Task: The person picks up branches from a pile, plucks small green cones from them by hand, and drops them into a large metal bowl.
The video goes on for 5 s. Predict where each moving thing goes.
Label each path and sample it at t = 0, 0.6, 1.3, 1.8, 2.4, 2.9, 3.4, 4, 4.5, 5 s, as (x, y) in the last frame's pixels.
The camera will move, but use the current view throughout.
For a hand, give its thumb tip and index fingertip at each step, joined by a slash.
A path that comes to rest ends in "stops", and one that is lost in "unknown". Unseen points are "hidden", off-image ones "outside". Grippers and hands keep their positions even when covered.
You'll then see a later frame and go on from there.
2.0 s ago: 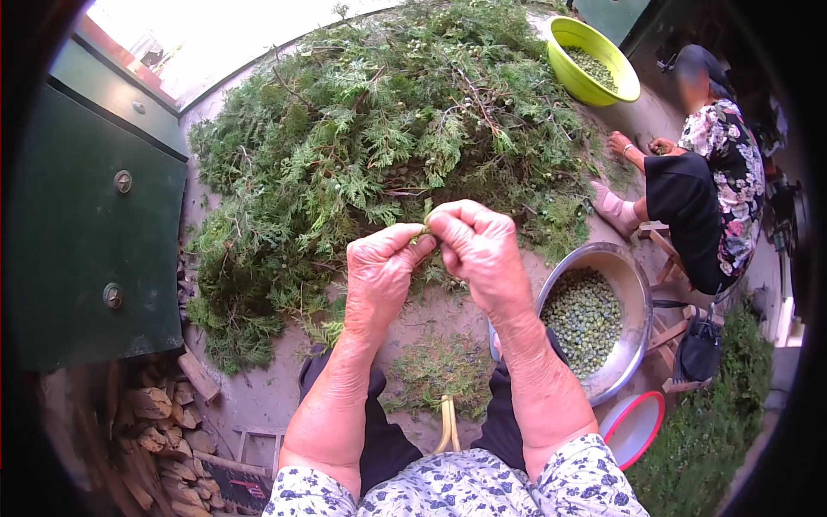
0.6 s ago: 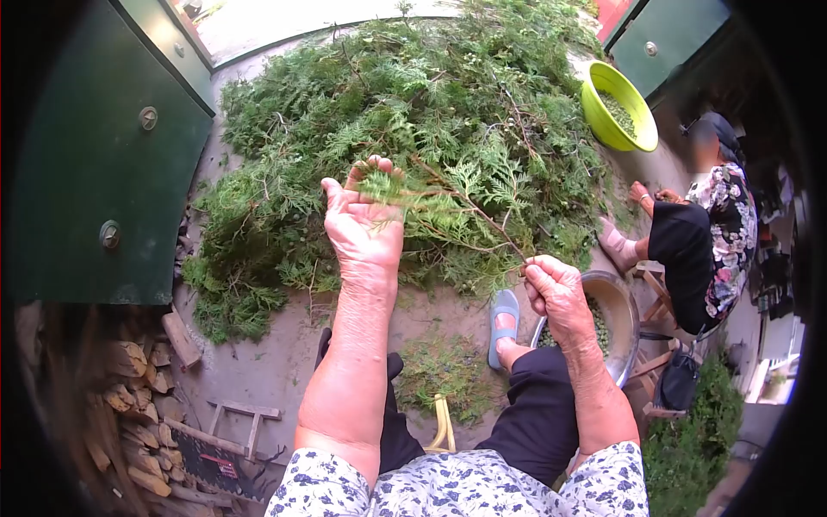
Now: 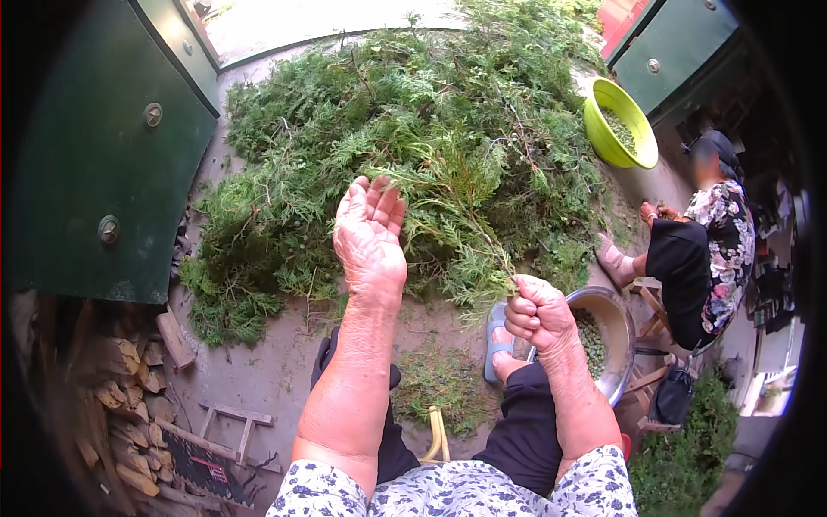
sparse cypress branch with brown stem: (457, 209) (484, 162) hidden hidden hidden hidden hidden hidden hidden hidden
leafy cypress branch with green cones: hidden hidden (384, 190) (395, 187) (473, 231) (451, 344) (415, 429) (403, 459) (389, 470) (396, 477)
left hand: (351, 186)/(364, 181) (311, 189)/(321, 184) (266, 209)/(275, 200) (286, 205)/(294, 200) (418, 243)/(444, 199) (445, 346)/(446, 311) (400, 438)/(404, 418) (384, 467)/(384, 455) (380, 466)/(379, 452) (387, 465)/(378, 450)
right hand: (525, 278)/(523, 289) (555, 204)/(551, 205) (409, 196)/(409, 190) (434, 196)/(433, 185) (534, 222)/(522, 213) (596, 366)/(580, 333) (493, 467)/(496, 460) outside outside (420, 476)/(425, 470)

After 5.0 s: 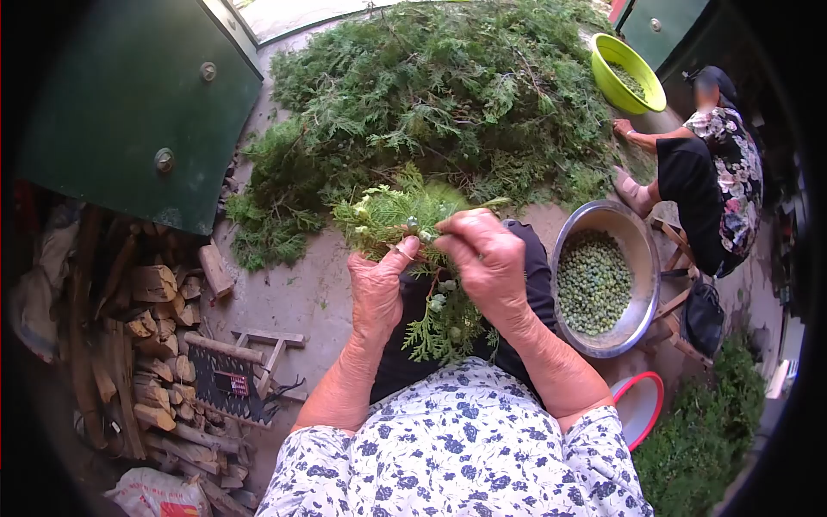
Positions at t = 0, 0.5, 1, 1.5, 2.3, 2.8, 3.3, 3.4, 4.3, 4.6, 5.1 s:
leafy cypress branch with green cones: (420, 252) (424, 253) (426, 247) (439, 243) (433, 249) (440, 249) (441, 254) (442, 256) (451, 259) (448, 263) (438, 267)
small green cone: hidden hidden (426, 222) (604, 219) hidden hidden hidden hidden hidden hidden hidden
left hand: (412, 241)/(405, 223) (422, 243)/(421, 228) (424, 235)/(424, 224) (429, 232)/(427, 220) (423, 219)/(430, 218) (431, 218)/(439, 216) (438, 218)/(441, 228) (436, 223)/(442, 233) (429, 237)/(444, 234) (431, 242)/(441, 240) (354, 208)/(387, 198)
right hand: (442, 241)/(447, 226) (438, 238)/(435, 229) (429, 225)/(430, 214) (607, 222)/(607, 208) (418, 210)/(415, 187) (453, 190)/(443, 193) (437, 221)/(434, 198) (439, 220)/(438, 205) (483, 219)/(469, 200) (454, 236)/(441, 219) (621, 236)/(634, 219)

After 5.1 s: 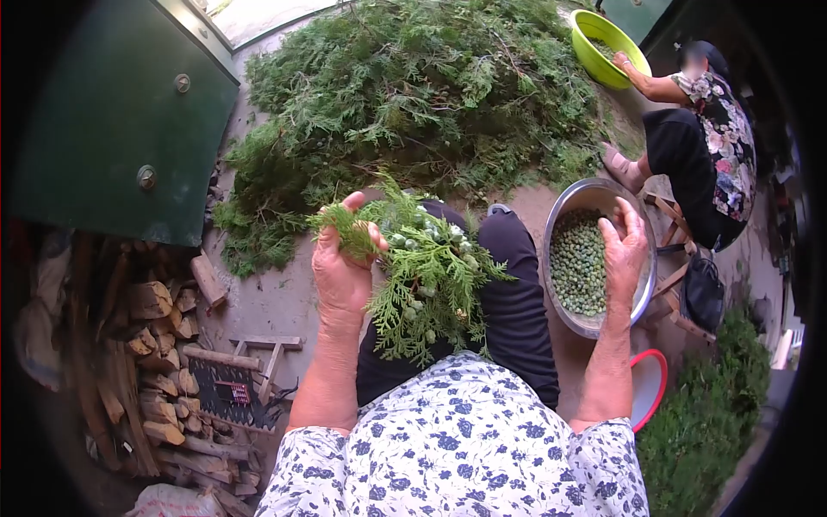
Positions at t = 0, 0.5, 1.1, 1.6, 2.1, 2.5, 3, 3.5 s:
leafy cypress branch with green cones: (416, 265) (431, 245) (433, 242) (428, 244) (423, 244) stops
small green cone: hidden hidden hidden hidden hidden hidden (434, 241) (472, 212)
left hand: (322, 212)/(357, 198) (477, 291)/(465, 271) (428, 234)/(429, 231) (418, 232)/(421, 231) (417, 234)/(414, 225) (420, 233)/(412, 225) (427, 246)/(419, 226) (421, 244)/(417, 228)
right hand: (611, 218)/(624, 199) (480, 262)/(481, 239) (462, 237)/(462, 226) (482, 199)/(472, 195) (432, 248)/(437, 226) (433, 252)/(440, 229) (439, 248)/(438, 234) (478, 205)/(469, 197)

